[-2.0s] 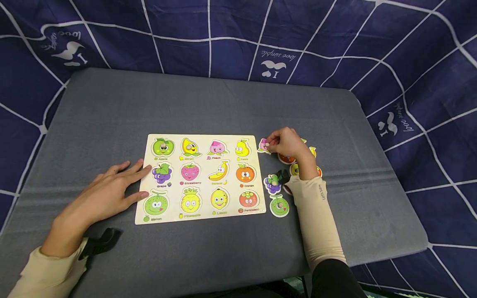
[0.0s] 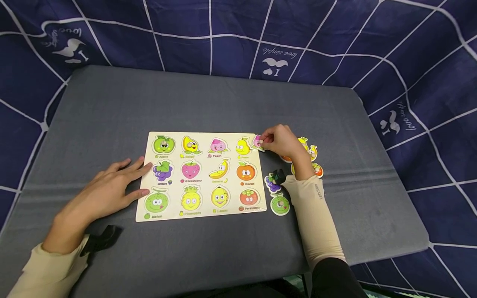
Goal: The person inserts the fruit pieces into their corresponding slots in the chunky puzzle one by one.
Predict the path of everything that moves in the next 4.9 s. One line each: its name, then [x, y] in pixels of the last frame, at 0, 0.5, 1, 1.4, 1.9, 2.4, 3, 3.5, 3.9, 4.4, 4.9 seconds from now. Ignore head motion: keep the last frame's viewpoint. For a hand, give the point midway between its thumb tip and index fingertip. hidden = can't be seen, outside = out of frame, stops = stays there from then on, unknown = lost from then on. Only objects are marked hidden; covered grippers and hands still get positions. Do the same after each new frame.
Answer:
pink peach puzzle piece: [259, 142] [253, 143] [250, 143] [246, 144] [243, 144] [239, 144] [233, 144] [227, 144] [222, 144] [218, 144] [218, 144]
right hand: [259, 144] [254, 144] [251, 144] [247, 146] [243, 146] [239, 145] [232, 145] [226, 145] [222, 146] [216, 146] [215, 145]

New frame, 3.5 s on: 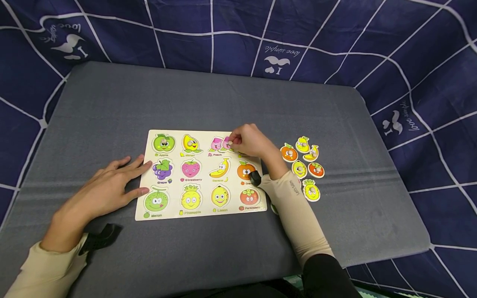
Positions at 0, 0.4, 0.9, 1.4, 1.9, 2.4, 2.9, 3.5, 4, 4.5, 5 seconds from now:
pink peach puzzle piece: [228, 143] [223, 143] [219, 143] stops
right hand: [227, 144] [223, 145] [217, 145] [216, 144] [215, 144] [221, 140] [233, 141] [248, 140] [262, 138] [276, 137] [288, 137]

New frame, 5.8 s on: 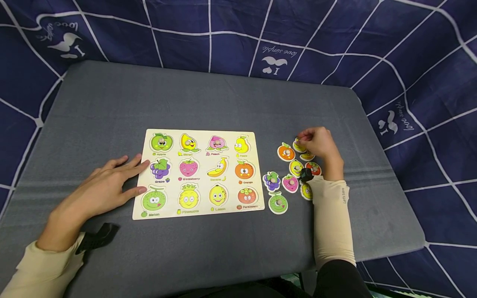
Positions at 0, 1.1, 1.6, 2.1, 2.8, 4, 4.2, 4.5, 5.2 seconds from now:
yellow pear puzzle piece: [300, 146] [299, 145] [299, 143] [297, 140] [288, 141] [279, 141] [276, 141] [273, 141] [265, 141]
right hand: [298, 140] [302, 146] [302, 145] [300, 142] [290, 143] [281, 143] [278, 143] [275, 143] [266, 142]

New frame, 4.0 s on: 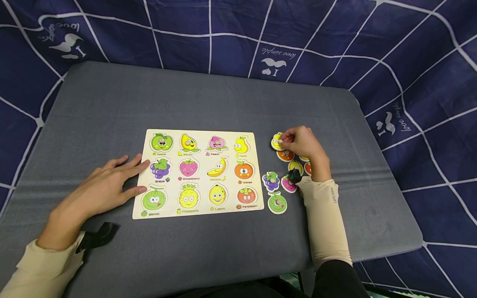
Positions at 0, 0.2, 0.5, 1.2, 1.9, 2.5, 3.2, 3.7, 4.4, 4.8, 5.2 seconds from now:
yellow pear puzzle piece: [278, 142] [275, 141] [272, 141] [264, 141] [252, 143] [243, 144] stops
right hand: [280, 143] [277, 143] [274, 144] [266, 143] [252, 143] [243, 145] [240, 146] [239, 146] [241, 145] [246, 144] [254, 152]

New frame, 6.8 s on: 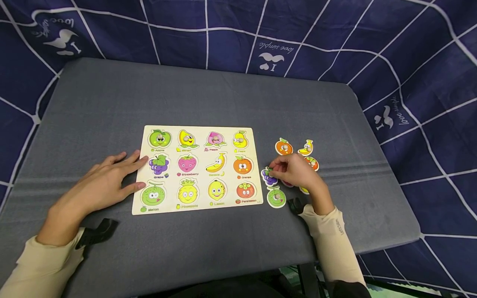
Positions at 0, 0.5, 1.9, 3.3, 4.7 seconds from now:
purple grape puzzle piece: [269, 175] [269, 175] [269, 174] [256, 173] [241, 171]
right hand: [268, 174] [269, 177] [271, 177] [257, 176] [242, 173]

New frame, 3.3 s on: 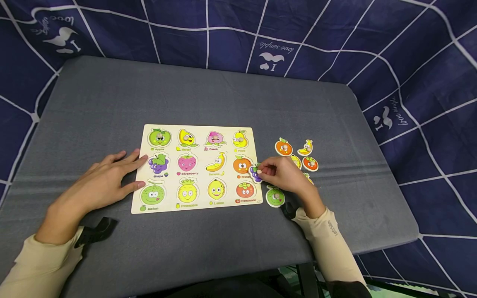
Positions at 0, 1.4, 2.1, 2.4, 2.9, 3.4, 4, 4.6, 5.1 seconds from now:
purple grape puzzle piece: [256, 172] [241, 170] [231, 170] [228, 169] [222, 167] [219, 167] [209, 167] [200, 167] [196, 167]
right hand: [257, 175] [242, 172] [231, 172] [228, 171] [222, 169] [219, 168] [208, 168] [199, 169] [195, 169]

